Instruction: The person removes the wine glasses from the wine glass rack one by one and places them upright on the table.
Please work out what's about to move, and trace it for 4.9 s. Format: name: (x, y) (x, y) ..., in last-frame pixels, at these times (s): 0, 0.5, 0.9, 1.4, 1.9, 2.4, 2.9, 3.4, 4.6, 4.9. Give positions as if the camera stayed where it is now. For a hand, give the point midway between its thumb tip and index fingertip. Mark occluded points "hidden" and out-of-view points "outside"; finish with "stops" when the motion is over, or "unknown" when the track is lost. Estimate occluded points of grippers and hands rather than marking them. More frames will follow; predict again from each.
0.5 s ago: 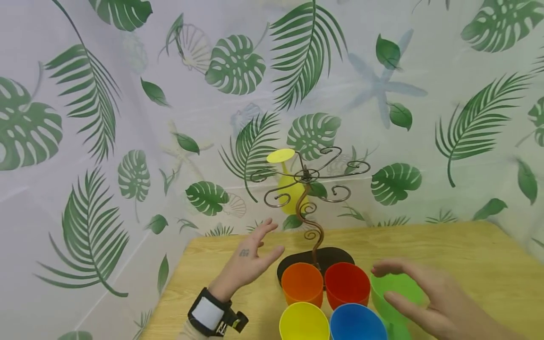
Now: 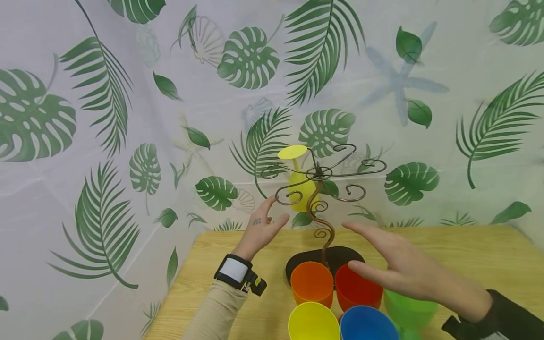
yellow plastic wine glass: (301, 186) (301, 186) (300, 185) (299, 185) (303, 183) (306, 182) (307, 185) (300, 191) (274, 199) (269, 204)
left hand: (291, 202) (296, 181) (301, 180) (305, 178) (310, 176) (315, 176) (315, 179) (308, 185) (283, 193) (277, 197)
right hand: (346, 236) (341, 234) (346, 236) (348, 240) (353, 242) (357, 244) (360, 244) (357, 243) stops

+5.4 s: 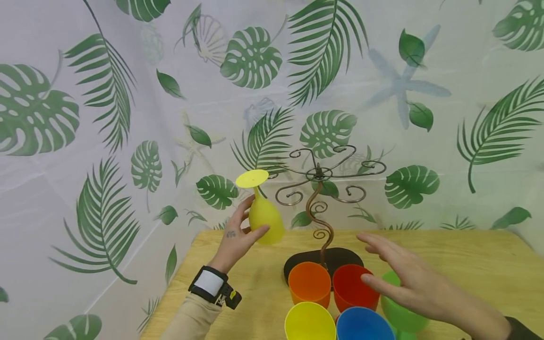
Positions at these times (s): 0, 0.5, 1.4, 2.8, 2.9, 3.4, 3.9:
yellow plastic wine glass: (264, 214) (267, 226) (307, 246) (378, 289) (378, 290) (395, 296) (414, 301)
left hand: (271, 207) (274, 218) (311, 234) (369, 261) (368, 263) (373, 270) (375, 273)
right hand: (356, 249) (359, 253) (359, 267) (382, 313) (384, 314) (396, 316) (415, 310)

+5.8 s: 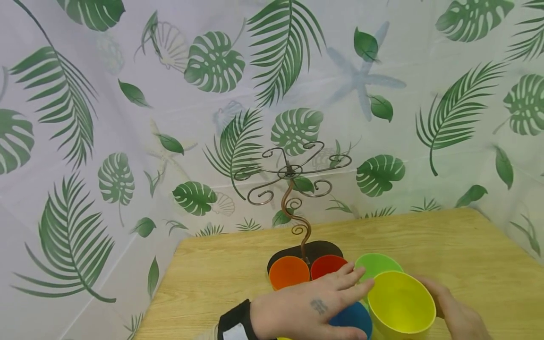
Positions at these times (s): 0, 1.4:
yellow plastic wine glass: (401, 304) (396, 314)
left hand: (367, 295) (365, 328)

